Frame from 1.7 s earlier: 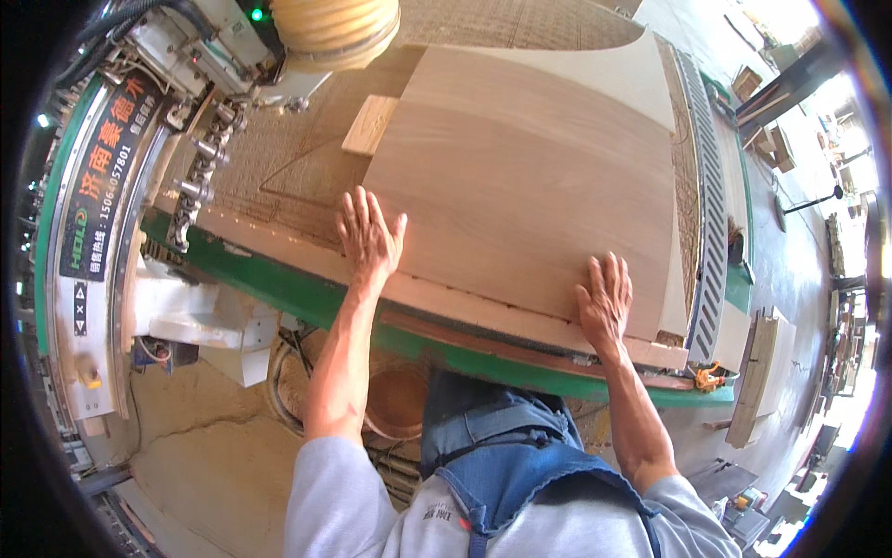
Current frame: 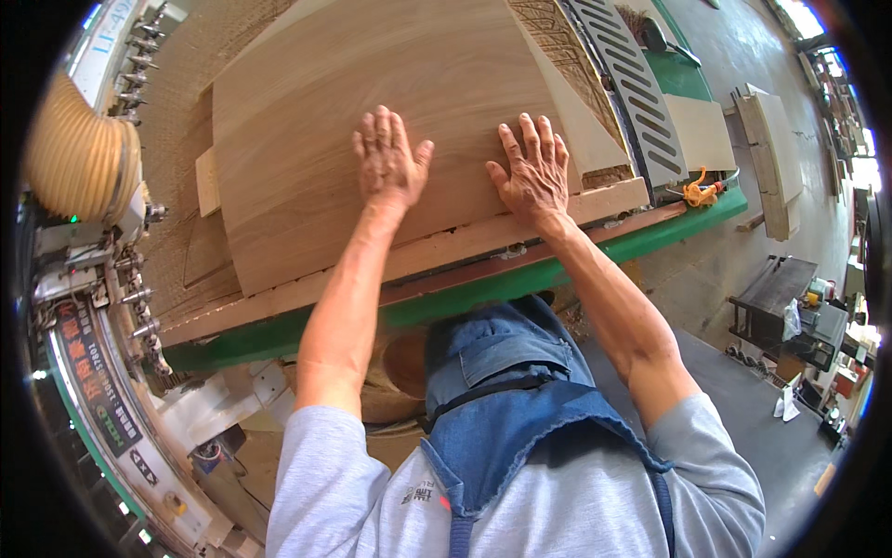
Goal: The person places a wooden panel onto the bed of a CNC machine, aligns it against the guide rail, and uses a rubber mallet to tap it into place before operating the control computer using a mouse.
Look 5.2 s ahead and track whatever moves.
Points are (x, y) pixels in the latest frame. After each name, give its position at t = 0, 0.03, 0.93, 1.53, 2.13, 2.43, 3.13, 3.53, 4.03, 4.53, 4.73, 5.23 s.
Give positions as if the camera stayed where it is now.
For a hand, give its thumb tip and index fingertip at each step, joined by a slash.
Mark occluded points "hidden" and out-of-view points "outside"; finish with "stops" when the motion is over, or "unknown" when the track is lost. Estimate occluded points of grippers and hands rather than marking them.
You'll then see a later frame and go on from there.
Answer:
large brown wooden panel: (376, 126) (379, 123) (365, 105) stops
black rubber mallet: (661, 40) (661, 40) (661, 40) (661, 40) (661, 40) (661, 40) (651, 42) (680, 49) (644, 205) (619, 180) (616, 184) (611, 180)
left hand: (429, 144)/(392, 111) (442, 152)/(405, 118) (441, 157)/(412, 127) (455, 153)/(417, 127) (440, 160)/(404, 136) (483, 115)/(447, 95) (492, 116)/(461, 93) (498, 108)/(466, 86) (504, 100)/(466, 82) (508, 95)/(471, 77) (512, 95)/(474, 78) (483, 133)/(457, 120)
right hand: (494, 166)/(507, 128) (494, 166)/(507, 128) (625, 337)/(622, 334) (621, 321)/(613, 322) (654, 297)/(645, 297) (710, 214)/(699, 210) (672, 62)/(672, 44) (691, 76)/(695, 80) (668, 230)/(654, 218) (645, 218)/(635, 213) (643, 218)/(634, 217) (645, 196)/(634, 194)

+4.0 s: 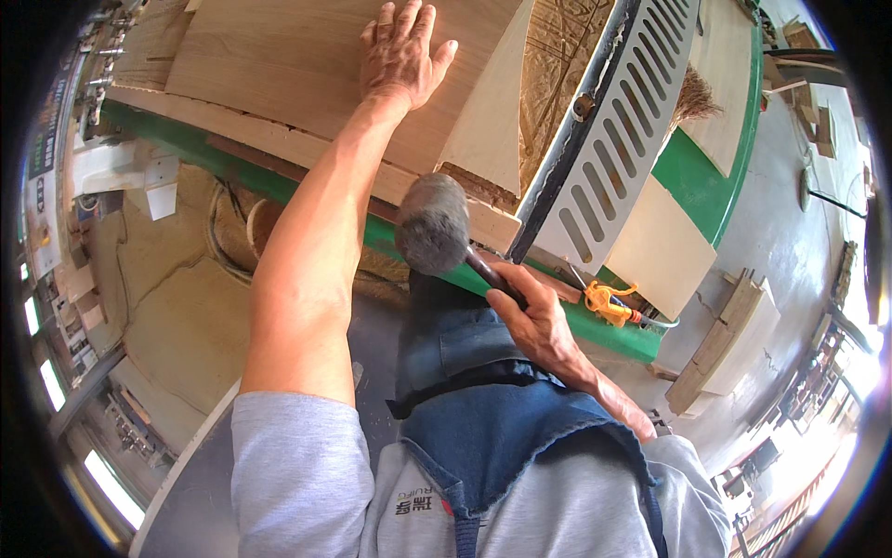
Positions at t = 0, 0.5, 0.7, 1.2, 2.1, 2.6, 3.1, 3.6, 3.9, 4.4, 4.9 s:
black rubber mallet: (449, 240) (443, 188) (440, 190) (459, 184) (201, 71) (187, 72) (211, 5) (466, 137) (649, 227) (677, 186) (668, 193)
left hand: (453, 44)/(429, 6) (458, 42)/(435, 4) (462, 44)/(438, 6) (399, 60)/(386, 34) (321, 67)/(297, 45) (322, 69)/(297, 43) (309, 72)/(288, 50) (301, 62)/(281, 41) (339, 79)/(320, 53) (379, 94)/(361, 61) (378, 77)/(361, 49)
right hand: (495, 296)/(494, 272) (474, 261)/(476, 248) (474, 260)/(474, 251) (508, 244)/(504, 232) (238, 96)/(239, 65) (243, 96)/(250, 60) (246, 32)/(246, 15) (445, 267)/(478, 222) (579, 293)/(606, 276) (618, 227)/(646, 222) (524, 335)/(532, 327)

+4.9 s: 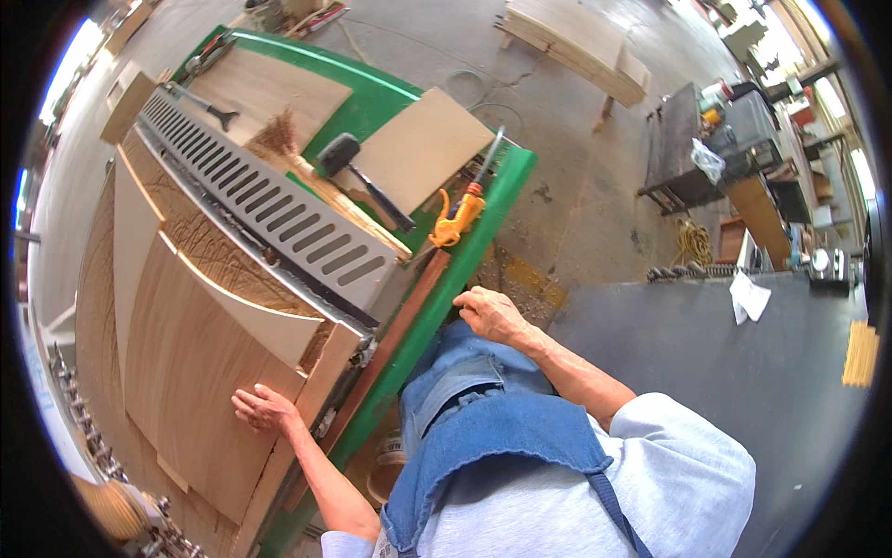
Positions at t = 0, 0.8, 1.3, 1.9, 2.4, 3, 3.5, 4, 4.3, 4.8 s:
left hand: (256, 387)/(237, 393) (301, 371)/(273, 378) (504, 344)/(481, 360) (551, 243)/(542, 247) (623, 191)/(619, 191) (694, 220)/(700, 232) (747, 265)/(764, 276) (744, 265)/(759, 274) stops
right hand: (464, 313)/(460, 303) (492, 222)/(487, 215) (516, 195)/(503, 189) (519, 184)/(499, 177) (511, 184)/(491, 185) (528, 131)/(523, 131) (547, 150)/(548, 151) (564, 140)/(560, 142) (567, 142)/(561, 144) (571, 150)/(565, 151)

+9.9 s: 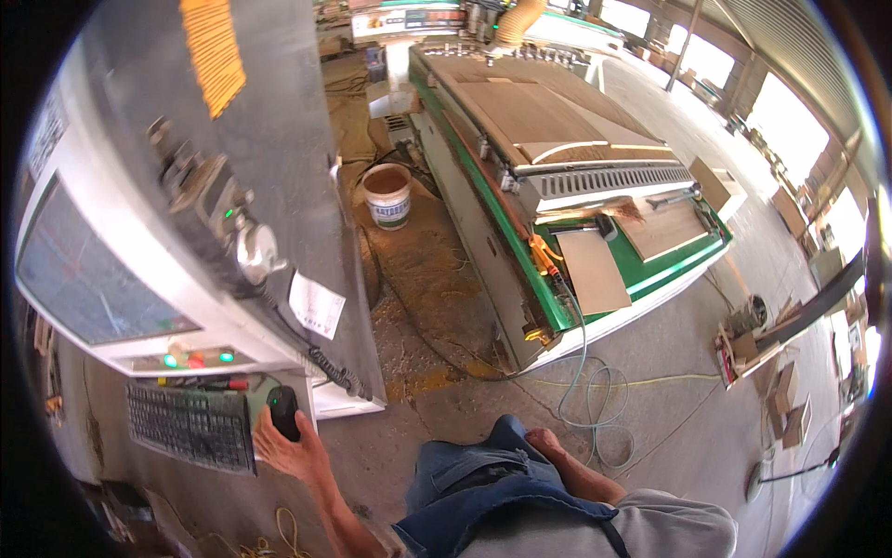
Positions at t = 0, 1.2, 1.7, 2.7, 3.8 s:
left hand: (295, 412)/(264, 409) (475, 286)/(470, 275) (527, 158)/(525, 146) (519, 174)/(511, 158) (363, 390)/(327, 381)
right hand: (527, 441)/(526, 441) (549, 395)/(550, 397) (525, 391)/(521, 392) (528, 418)/(525, 423) (556, 431)/(554, 429)

